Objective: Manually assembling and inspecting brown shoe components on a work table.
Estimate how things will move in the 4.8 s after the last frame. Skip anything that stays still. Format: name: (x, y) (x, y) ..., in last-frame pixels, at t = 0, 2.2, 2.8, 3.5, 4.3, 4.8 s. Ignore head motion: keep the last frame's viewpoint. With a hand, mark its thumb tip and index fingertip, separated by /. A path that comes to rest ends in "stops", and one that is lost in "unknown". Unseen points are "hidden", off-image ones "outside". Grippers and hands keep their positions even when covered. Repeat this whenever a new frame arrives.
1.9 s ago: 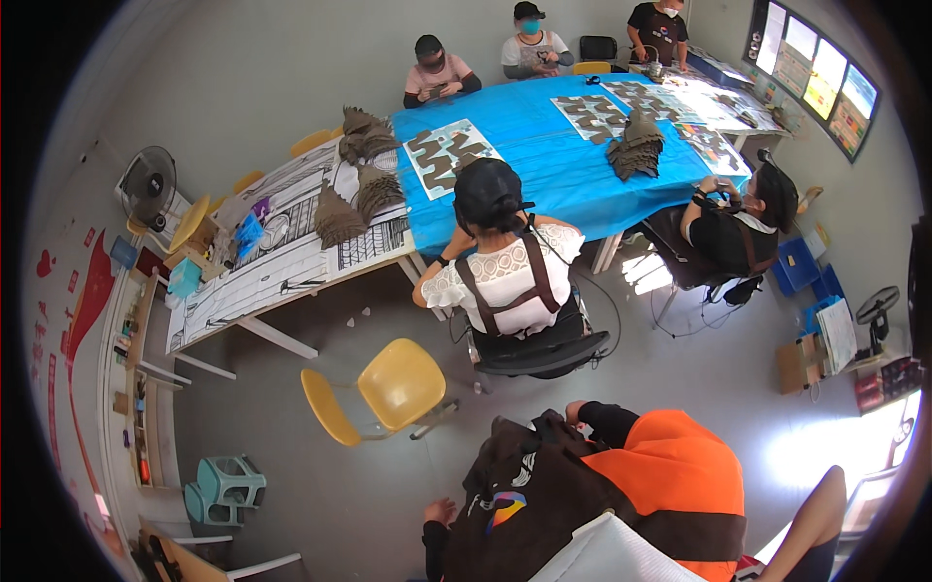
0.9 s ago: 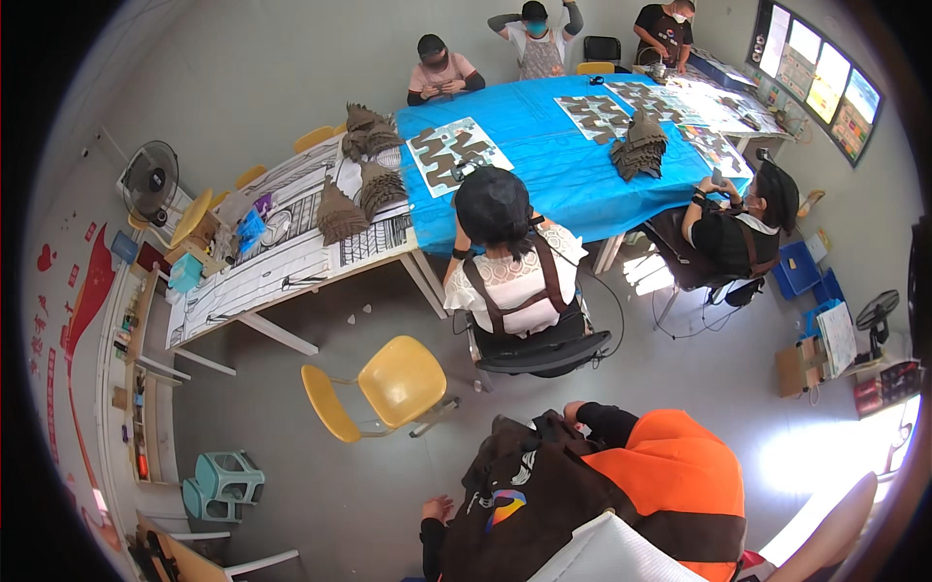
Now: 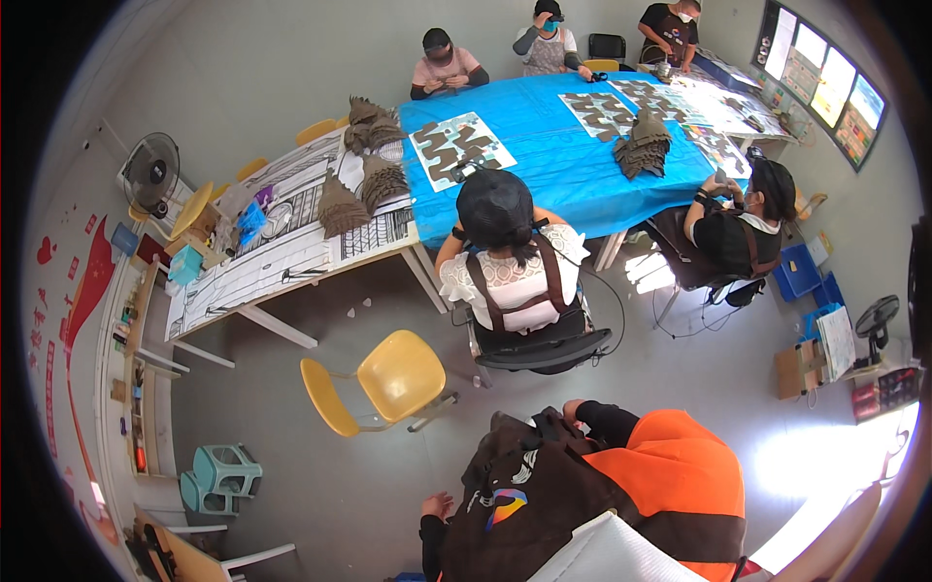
left hand: (441, 495)/(446, 490) (446, 497)/(450, 493) (448, 498)/(452, 496) (446, 498)/(451, 501) (431, 568)/(436, 568) (335, 551)/(339, 552)
right hand: (563, 421)/(572, 426) (568, 426)/(572, 428) (570, 428)/(576, 430) (589, 410)/(584, 410) (429, 448)/(438, 445) (366, 451)/(370, 450)

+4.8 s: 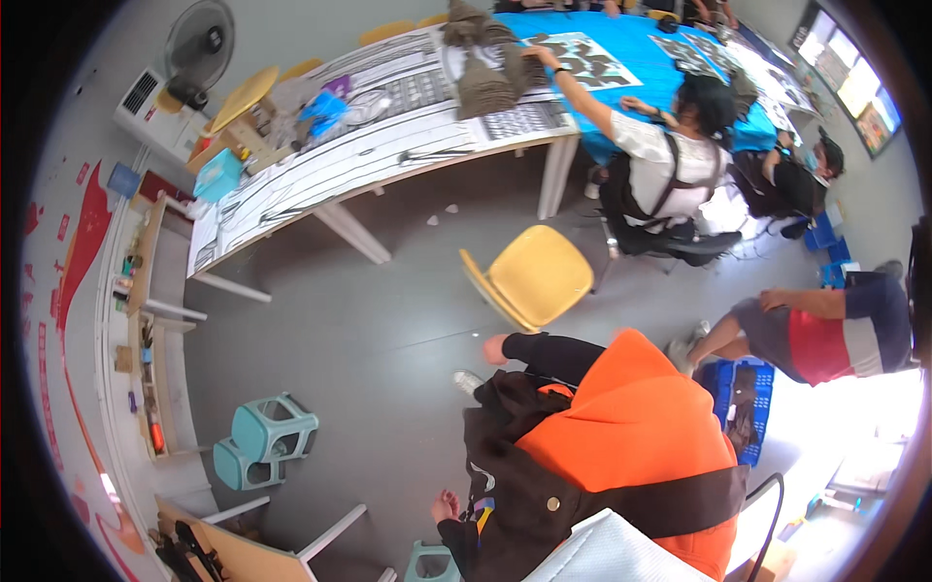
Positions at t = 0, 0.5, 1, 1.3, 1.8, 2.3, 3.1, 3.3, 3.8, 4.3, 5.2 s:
left hand: (443, 495)/(447, 495) (380, 473)/(384, 471) (279, 417)/(283, 417) (241, 386)/(245, 384) (217, 378)/(220, 378) (154, 302)/(153, 304) (142, 246)/(137, 244) (143, 250)/(140, 249) (143, 260)/(142, 262) (143, 260)/(142, 261) (138, 252)/(135, 253)
right hand: (497, 363)/(500, 361) (408, 312)/(414, 317) (310, 295)/(313, 301) (262, 288)/(266, 291) (216, 277)/(219, 278) (236, 246)/(235, 248) (235, 215)/(233, 219) (230, 216)/(230, 218) (218, 208)/(220, 208) (217, 209)/(220, 210) (212, 214)/(213, 215)

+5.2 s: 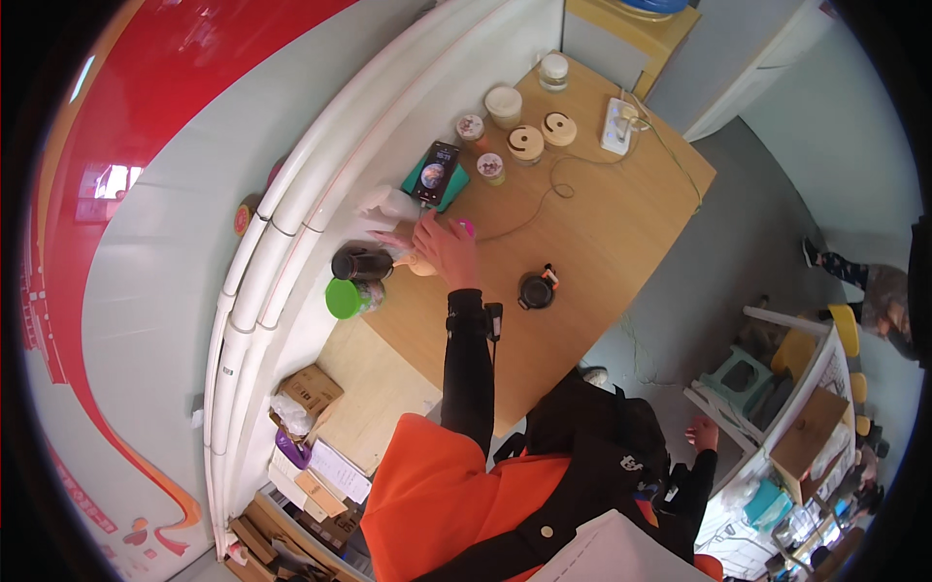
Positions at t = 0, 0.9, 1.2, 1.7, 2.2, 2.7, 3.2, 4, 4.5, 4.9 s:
left hand: (452, 222)/(437, 210) (665, 562)/(678, 559) outside outside outside outside outside outside outside outside
right hand: (696, 420)/(693, 419) (557, 559)/(556, 555) (541, 570)/(541, 568) (524, 571)/(523, 569) outside outside outside outside outside outside

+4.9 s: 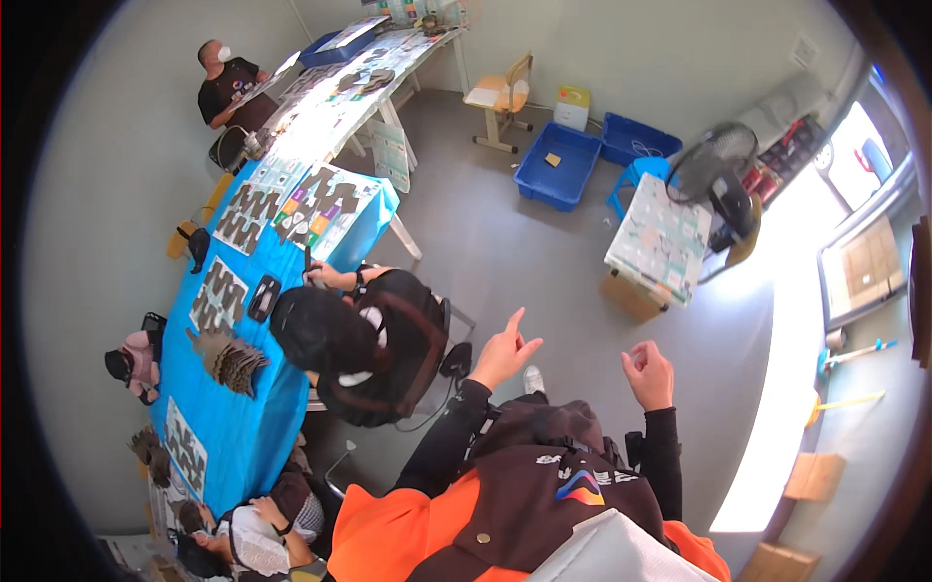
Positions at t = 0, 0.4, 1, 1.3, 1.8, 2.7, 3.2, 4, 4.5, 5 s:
brown V-shaped shoe piece: hidden hidden hidden hidden (387, 85) (387, 91) (381, 70) (420, 46) stops
left hand: (538, 342)/(518, 310) (523, 210)/(515, 211) (425, 153)/(418, 157) (411, 133)/(407, 140) (395, 101)/(390, 108) (401, 96)/(395, 99) (387, 83)/(388, 86) (420, 58)/(420, 62) (420, 64)/(421, 68) (422, 67)/(423, 72)
right hand: (630, 356)/(641, 355) (595, 205)/(603, 208) (490, 103)/(493, 101) (465, 93)/(467, 93) (410, 81)/(410, 81) (403, 93)/(406, 92) (392, 72)/(393, 75) (428, 49)/(429, 51) (428, 56)/(431, 59) (445, 40)/(439, 38)

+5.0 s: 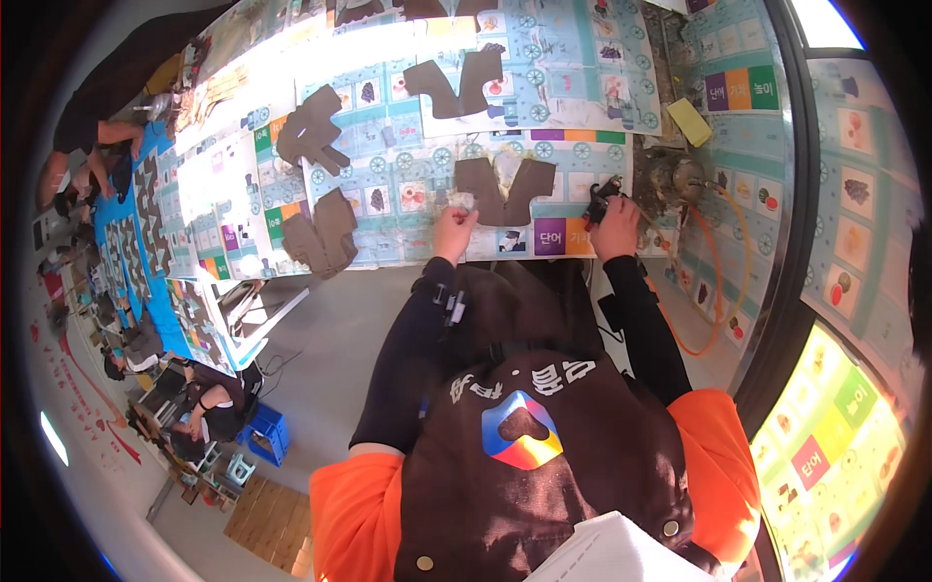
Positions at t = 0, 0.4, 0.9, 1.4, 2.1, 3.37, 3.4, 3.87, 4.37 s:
black glue spray gun with orange hose: (603, 202) (599, 198) (512, 166) (515, 166) (525, 189) (538, 204) (538, 204) (560, 174) (555, 184)
left hand: (474, 211)/(463, 215) (459, 224)/(451, 222) stops
right hand: (596, 223)/(611, 199) (610, 220)/(611, 191) (535, 175)/(526, 158) (540, 177)/(533, 161) (550, 201)/(547, 189) (560, 216)/(554, 201) (560, 214)/(555, 199) (571, 192)/(572, 170) (569, 200)/(569, 179)

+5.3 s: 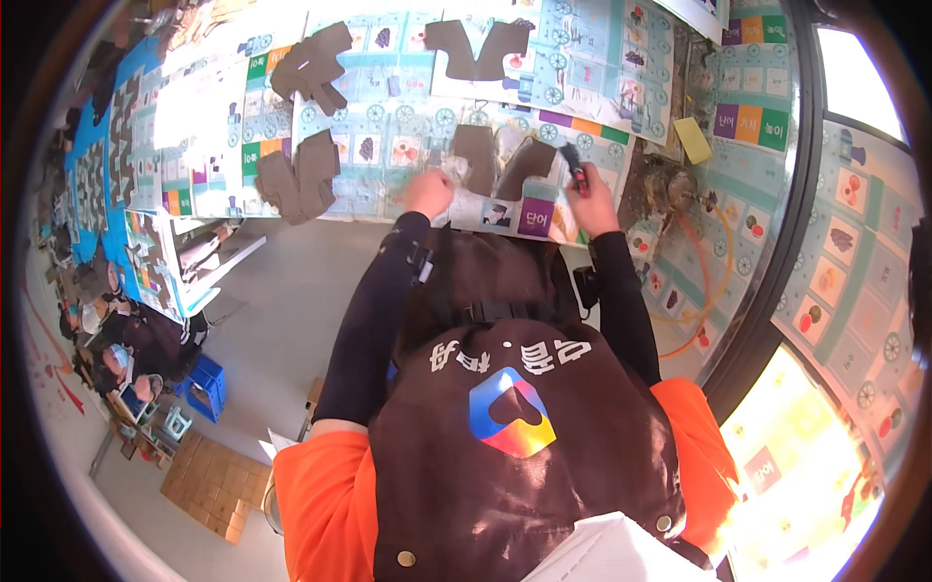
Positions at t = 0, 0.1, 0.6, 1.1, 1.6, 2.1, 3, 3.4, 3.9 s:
brown V-shaped shoe piece: (498, 167) (498, 167) (556, 67) outside outside stops
brown V-shaped shoe piece: (299, 180) (299, 180) (299, 180) (299, 180) (299, 180) (302, 176) (486, 193) (503, 172) (501, 165)
black glue spray gun with orange hose: (574, 164) (590, 174) (586, 196) (582, 196) (593, 190) stops
left hand: (452, 183)/(444, 181) (472, 178)/(465, 177) (557, 97)/(552, 96) (528, 4)/(532, 7) (349, 114)/(334, 113) (321, 188)/(289, 198) (466, 201)/(460, 192) (480, 164)/(470, 168) (477, 161)/(462, 167)
right hand: (569, 193)/(573, 172) (584, 197)/(593, 175) (580, 219)/(598, 193) (580, 222)/(594, 194) (592, 211)/(606, 185) (594, 209)/(606, 185) (501, 197)/(503, 189) (527, 172)/(530, 170) (524, 167)/(527, 169)

